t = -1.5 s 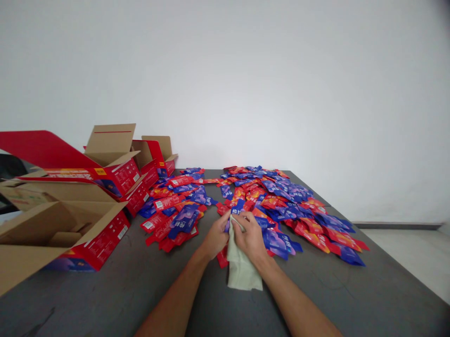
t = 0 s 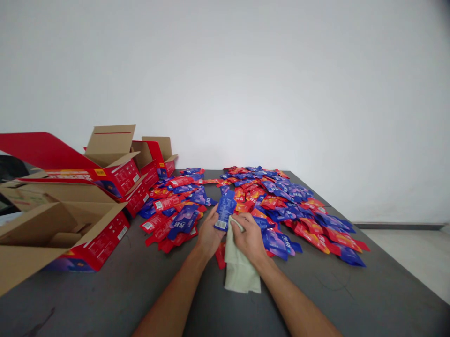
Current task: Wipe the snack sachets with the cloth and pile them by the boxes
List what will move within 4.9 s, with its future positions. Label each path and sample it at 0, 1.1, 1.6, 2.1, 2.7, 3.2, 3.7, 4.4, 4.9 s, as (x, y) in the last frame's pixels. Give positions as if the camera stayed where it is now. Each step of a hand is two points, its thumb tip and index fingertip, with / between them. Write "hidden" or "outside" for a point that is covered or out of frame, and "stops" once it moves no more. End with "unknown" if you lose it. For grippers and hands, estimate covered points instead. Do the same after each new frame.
pale green cloth: (240, 264) (242, 254) (239, 265) (240, 271) (240, 272) (240, 271) (239, 261) stops
blue snack sachet: (225, 211) (233, 223) (230, 220) (203, 209) (185, 218) stops
red snack sachet: hidden hidden hidden (224, 228) (224, 228) (224, 221) (226, 215) stops
left hand: (221, 213)/(220, 203) (233, 223)/(236, 214) (227, 220)/(230, 211) (206, 215)/(205, 203) (219, 221)/(220, 213) (219, 227)/(218, 213) (231, 231)/(230, 213) (233, 239)/(236, 211) unknown
right hand: (235, 222)/(229, 217) (246, 214)/(242, 208) (234, 222)/(229, 219) (233, 226)/(228, 227) (235, 226)/(231, 224) (235, 225)/(231, 223) (237, 219)/(233, 215) stops

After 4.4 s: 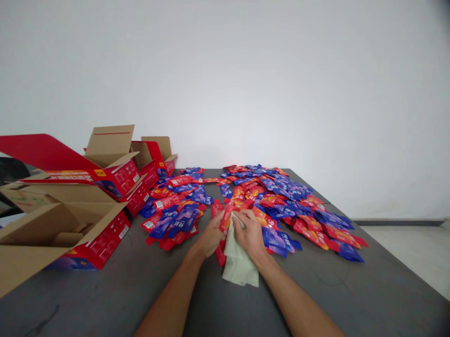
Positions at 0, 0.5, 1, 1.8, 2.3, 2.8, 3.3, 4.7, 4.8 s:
pale green cloth: (239, 258) (238, 259) (239, 275) (238, 256) (236, 258) (240, 261) (243, 270) (241, 256) (240, 256)
right hand: (237, 218)/(231, 214) (237, 218)/(231, 212) (223, 231)/(217, 234) (238, 217)/(235, 211) (233, 220)/(230, 215) (234, 220)/(228, 216) (229, 226)/(222, 226) (243, 214)/(238, 210) (243, 214)/(239, 210)

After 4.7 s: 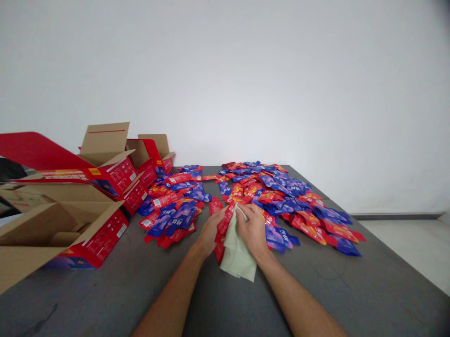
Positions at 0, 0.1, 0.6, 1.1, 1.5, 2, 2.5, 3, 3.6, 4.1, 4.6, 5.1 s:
pale green cloth: (237, 253) (236, 253) (235, 264) (237, 264) (238, 264) (237, 264) (236, 263) (237, 253) (241, 247) (239, 259) (238, 262) (232, 254)
red snack sachet: (224, 223) (224, 223) (224, 212) (179, 205) (168, 216) stops
red snack sachet: (216, 206) (216, 206) (216, 206) (216, 206) (216, 206) (216, 211) (221, 205) (226, 210) (228, 221) (224, 223) (223, 210) (223, 211)
left hand: (226, 213)/(230, 206) (224, 213)/(229, 206) (223, 219)/(225, 205) (185, 209)/(181, 199) (197, 208)/(199, 204) (217, 220)/(221, 214) (222, 219)/(214, 202) (229, 227)/(231, 206) (233, 237)/(240, 209) (227, 242)/(236, 210) (224, 214)/(227, 205) (223, 213)/(222, 208)
right hand: (239, 211)/(235, 207) (239, 211)/(235, 207) (230, 219)/(225, 218) (233, 218)/(230, 217) (233, 219)/(229, 218) (231, 220)/(227, 219) (229, 219)/(225, 216) (237, 213)/(232, 208) (245, 207)/(240, 202) (231, 217)/(226, 217) (229, 219)/(223, 217) (230, 216)/(226, 211)

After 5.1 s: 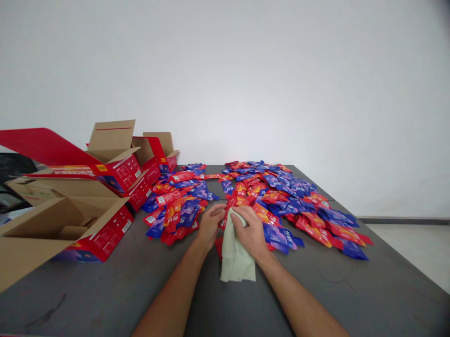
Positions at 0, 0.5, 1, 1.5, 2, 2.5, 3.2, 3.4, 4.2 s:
pale green cloth: (236, 254) (240, 264) (242, 265) (242, 255) (242, 265) (243, 265) (248, 263) (248, 262) (242, 263)
red snack sachet: (228, 210) (227, 206) (225, 209) (229, 222) (214, 209) (173, 210) (170, 218) stops
red snack sachet: (219, 248) (219, 248) (219, 248) (219, 248) (219, 248) (219, 248) (227, 247) (225, 236) (224, 211)
left hand: (227, 212)/(226, 207) (226, 208)/(224, 198) (223, 207)/(221, 201) (232, 215)/(235, 211) (214, 214)/(211, 201) (182, 208)/(187, 197) (232, 245)/(236, 230) (221, 235)/(226, 224) (225, 230)/(229, 202)
right hand: (235, 216)/(231, 210) (229, 222)/(222, 218) (231, 221)/(224, 220) (240, 213)/(234, 210) (231, 221)/(225, 220) (234, 220)/(228, 218) (242, 218)/(237, 215) (241, 217)/(237, 214) (231, 219)/(226, 216)

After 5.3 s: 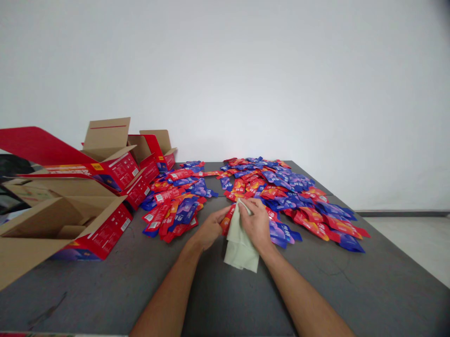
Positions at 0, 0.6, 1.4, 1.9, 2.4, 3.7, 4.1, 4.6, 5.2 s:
pale green cloth: (240, 244) (238, 257) (234, 250) (234, 256) (236, 256) (239, 261) (240, 263) (242, 268) (233, 255)
red snack sachet: (228, 218) (221, 204) (221, 210) (222, 209) (225, 206) (201, 200) (173, 202) (169, 213) (169, 213)
blue snack sachet: (231, 210) (231, 210) (231, 210) (231, 210) (231, 210) (231, 210) (231, 210) (227, 216) (220, 202)
left hand: (230, 234)/(240, 207) (222, 215)/(221, 195) (220, 211)/(214, 201) (223, 207)/(224, 203) (222, 206)/(226, 198) (206, 204)/(200, 192) (183, 202)/(183, 194) (224, 225)/(231, 209) (222, 208)/(224, 207)
right hand: (242, 205)/(239, 200) (229, 215)/(224, 211) (232, 211)/(230, 208) (227, 216)/(225, 212) (227, 216)/(222, 214) (231, 218)/(226, 216) (238, 219)/(236, 212) (233, 223)/(228, 218) (231, 213)/(229, 209)

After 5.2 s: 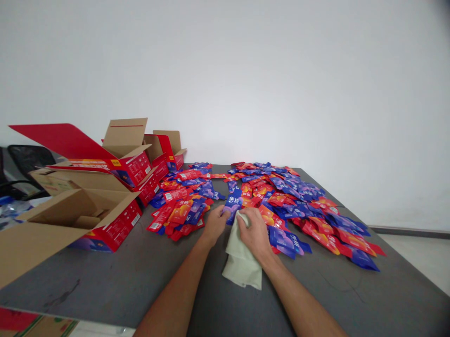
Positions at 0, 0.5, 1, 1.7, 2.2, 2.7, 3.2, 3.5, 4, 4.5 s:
pale green cloth: (242, 259) (245, 253) (246, 256) (243, 259) (243, 258) (239, 258) (245, 269) (245, 256) (246, 251) (245, 265)
blue snack sachet: (233, 205) (237, 209) (238, 215) (234, 207) (233, 205) (232, 205) (229, 208) (234, 212) (239, 217) (236, 210)
left hand: (232, 212)/(233, 211) (236, 229)/(240, 203) (238, 232)/(247, 209) (231, 226)/(235, 201) (232, 216)/(227, 201) (232, 210)/(229, 200) (222, 202)/(227, 201) (229, 206)/(233, 201) (240, 215)/(243, 207) (232, 212)/(234, 204)
right hand: (241, 217)/(239, 213) (245, 214)/(242, 210) (245, 215)/(239, 211) (239, 217)/(235, 213) (239, 218)/(235, 213) (239, 218)/(236, 213) (232, 223)/(229, 221) (242, 216)/(238, 212) (250, 211)/(245, 207) (238, 220)/(232, 219)

